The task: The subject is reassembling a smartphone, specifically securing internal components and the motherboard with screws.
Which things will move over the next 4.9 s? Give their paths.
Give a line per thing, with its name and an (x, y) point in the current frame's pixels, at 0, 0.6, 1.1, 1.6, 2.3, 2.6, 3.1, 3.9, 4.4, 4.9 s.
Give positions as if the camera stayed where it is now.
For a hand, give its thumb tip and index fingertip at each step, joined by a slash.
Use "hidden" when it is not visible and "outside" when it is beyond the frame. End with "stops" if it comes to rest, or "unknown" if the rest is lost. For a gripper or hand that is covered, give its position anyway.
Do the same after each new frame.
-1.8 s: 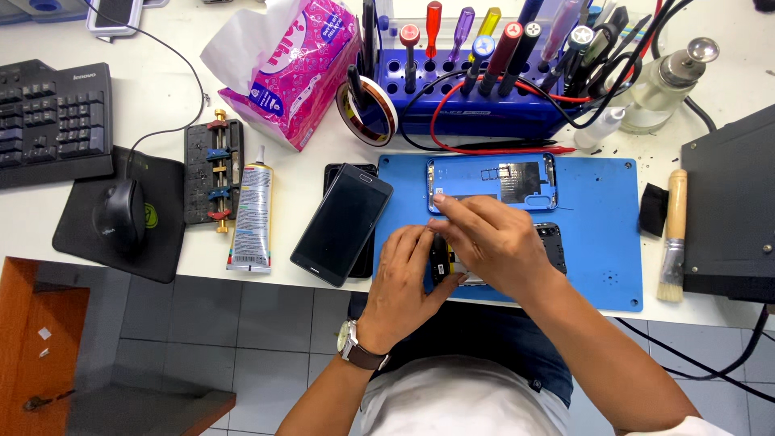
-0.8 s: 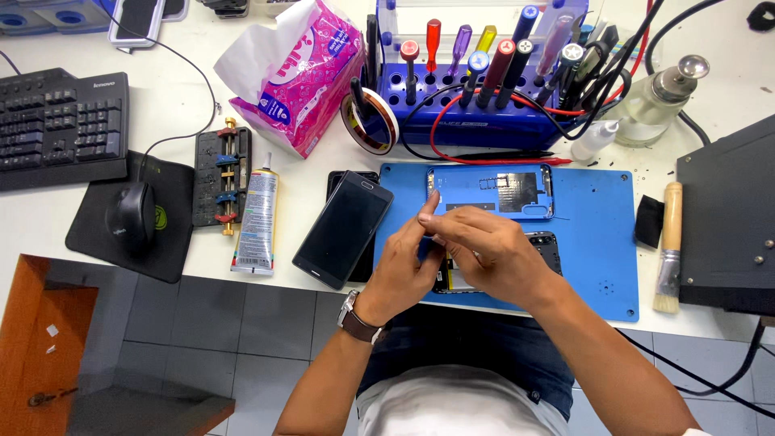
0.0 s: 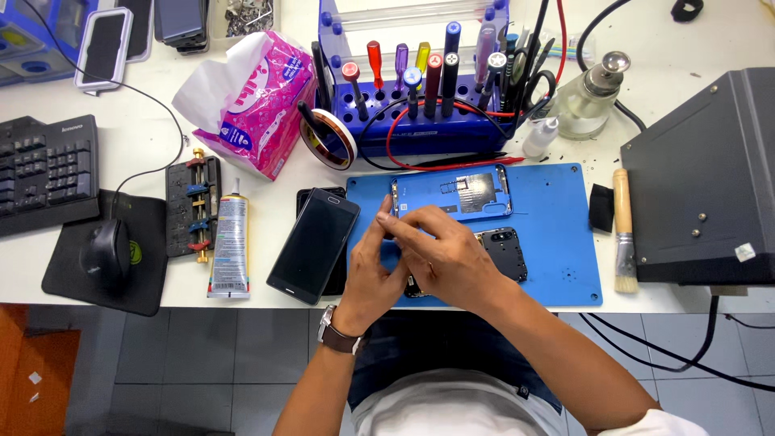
gold precision screwdriver: hidden hidden (402, 246) (398, 240) (400, 231) (399, 235) (405, 231) (437, 209) (438, 209) (428, 215)
left hand: (411, 249)/(390, 194) (409, 249)/(416, 229) (413, 248)/(418, 236) (413, 248)/(416, 228) (410, 244)/(412, 239) (413, 244)/(414, 241) (384, 251)/(408, 223) (405, 244)/(408, 231) (405, 236)/(408, 235) (388, 231)/(399, 218)
right hand: (402, 238)/(379, 219) (393, 245)/(377, 229) (402, 241)/(383, 220) (403, 237)/(382, 215) (400, 233)/(382, 210) (401, 243)/(387, 218) (402, 238)/(391, 213) (429, 219)/(448, 175) (433, 216)/(453, 169) (417, 229)/(430, 180)

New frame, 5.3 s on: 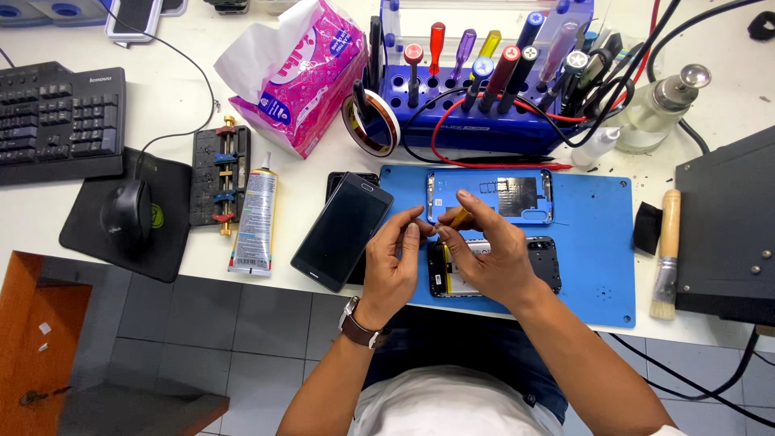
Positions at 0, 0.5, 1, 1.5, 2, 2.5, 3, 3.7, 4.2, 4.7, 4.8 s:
gold precision screwdriver: (458, 219) (456, 218) (440, 227) (428, 229) (439, 233) hidden hidden hidden (428, 234) (426, 242) (426, 241)
left hand: (411, 225)/(424, 209) (413, 227)/(425, 210) (424, 231)/(434, 214) (423, 230)/(434, 219) (436, 250)/(441, 232) (427, 239)/(438, 235) (432, 243)/(435, 244) (437, 242)/(437, 237) (437, 239)/(437, 234) (436, 240)/(431, 240) (437, 238)/(432, 241)
right hand: (447, 233)/(460, 191) (444, 229)/(456, 189) (427, 231)/(431, 203) (420, 230)/(417, 211) (439, 233)/(429, 215) (416, 248)/(413, 229) (415, 249)/(404, 236) (420, 243)/(403, 228) (429, 237)/(417, 218) (425, 242)/(412, 229) (425, 244)/(410, 229)

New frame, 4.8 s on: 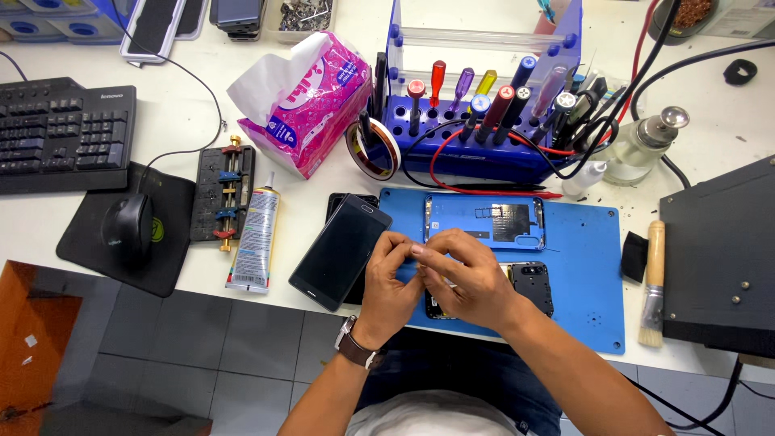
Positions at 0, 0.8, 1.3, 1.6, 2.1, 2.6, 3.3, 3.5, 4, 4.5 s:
gold precision screwdriver: (421, 263) (426, 257) (425, 258) (428, 260) (431, 256) (430, 250) (433, 243) (434, 247) (435, 254) (449, 245)
left hand: (431, 259)/(427, 263) (431, 258)/(432, 257) (429, 258)/(432, 258) (437, 268)/(436, 255) (438, 270)/(439, 250) (433, 270)/(445, 246) (404, 265)/(430, 236) (403, 260)/(421, 230) stops
right hand: (420, 266)/(407, 250) (425, 260)/(416, 245) (428, 258)/(422, 245) (428, 262)/(417, 246) (431, 258)/(418, 239) (430, 257)/(419, 231) (429, 261)/(427, 225) (430, 259)/(426, 222) (426, 264)/(424, 231) (449, 250)/(452, 218)

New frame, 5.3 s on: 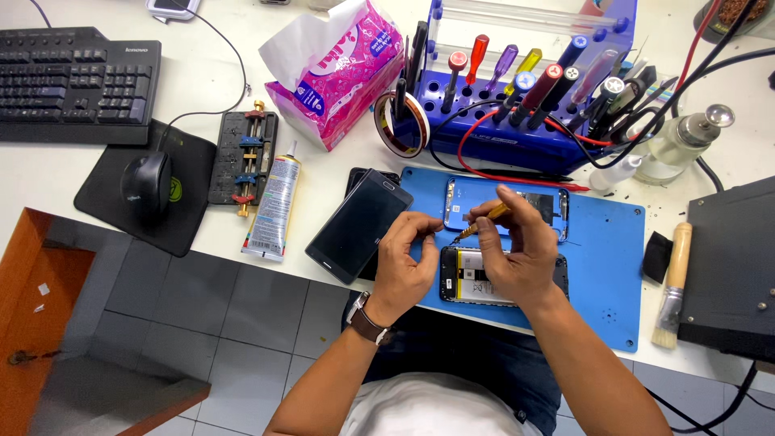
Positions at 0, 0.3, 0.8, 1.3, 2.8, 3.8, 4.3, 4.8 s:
gold precision screwdriver: (484, 220) (498, 216) (495, 217) (468, 232) (449, 265) (450, 272) hidden hidden
left hand: (428, 237)/(441, 225) (456, 246)/(455, 237) (454, 236)/(461, 228) (433, 228)/(451, 217) (427, 230)/(436, 215) (433, 238)/(454, 237) (456, 290)/(464, 267) (467, 272)/(457, 262)
right hand: (481, 222)/(499, 183) (503, 213)/(532, 173) (492, 217)/(518, 178) (460, 237)/(465, 205) (449, 263)/(431, 254) (448, 264)/(433, 257) (443, 263)/(427, 256) (447, 268)/(433, 253)

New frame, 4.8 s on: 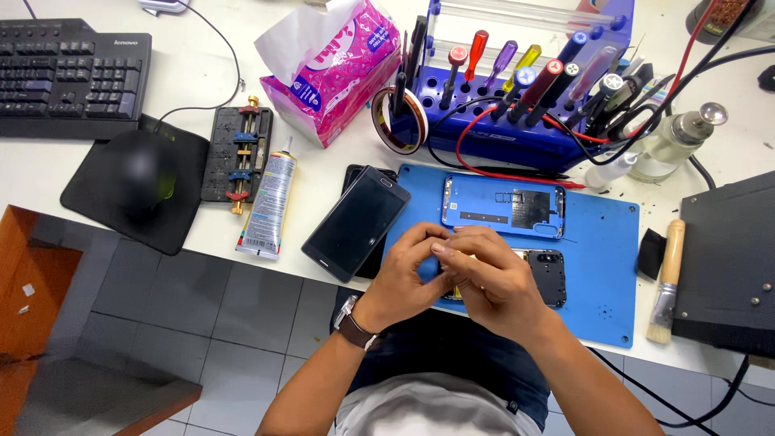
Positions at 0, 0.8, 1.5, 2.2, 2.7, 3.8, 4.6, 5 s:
gold precision screwdriver: hidden (461, 259) (451, 249) (465, 257) (469, 260) (464, 258) (466, 254) (467, 277)
left hand: (467, 271)/(456, 261) (450, 269)/(458, 251) (450, 269)/(463, 249) (458, 269)/(465, 254) (457, 269)/(465, 252) (451, 267)/(459, 263) (447, 268)/(454, 252) (424, 265)/(448, 230)

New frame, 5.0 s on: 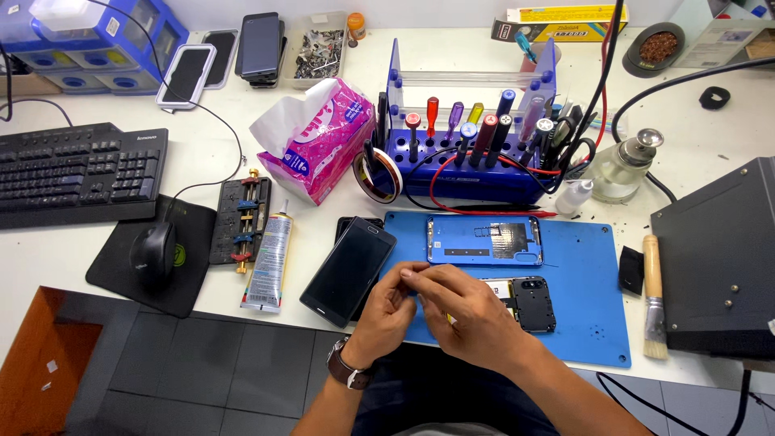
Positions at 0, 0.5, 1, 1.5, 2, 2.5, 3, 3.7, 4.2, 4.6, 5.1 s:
gold precision screwdriver: (443, 308) (438, 291) (431, 289) (467, 257) (477, 252) (476, 255) (452, 276) (429, 295) (428, 310) (432, 298) hidden
left hand: (411, 302)/(428, 267) (411, 286)/(424, 267) (415, 283)/(429, 273) (429, 291)/(433, 275) (432, 285)/(434, 285) (428, 271)/(439, 262) (415, 270)/(426, 259) (416, 272)/(427, 260) (412, 273)/(426, 262) (410, 275)/(422, 267) (436, 315)/(441, 306)
right hand: (423, 298)/(405, 274) (414, 299)/(397, 273) (425, 297)/(411, 261) (460, 268)/(478, 218) (473, 255)/(499, 209) (472, 257)/(495, 212) (445, 283)/(450, 242) (425, 301)/(417, 278) (428, 309)/(409, 294) (436, 303)/(418, 288) (428, 307)/(411, 300)

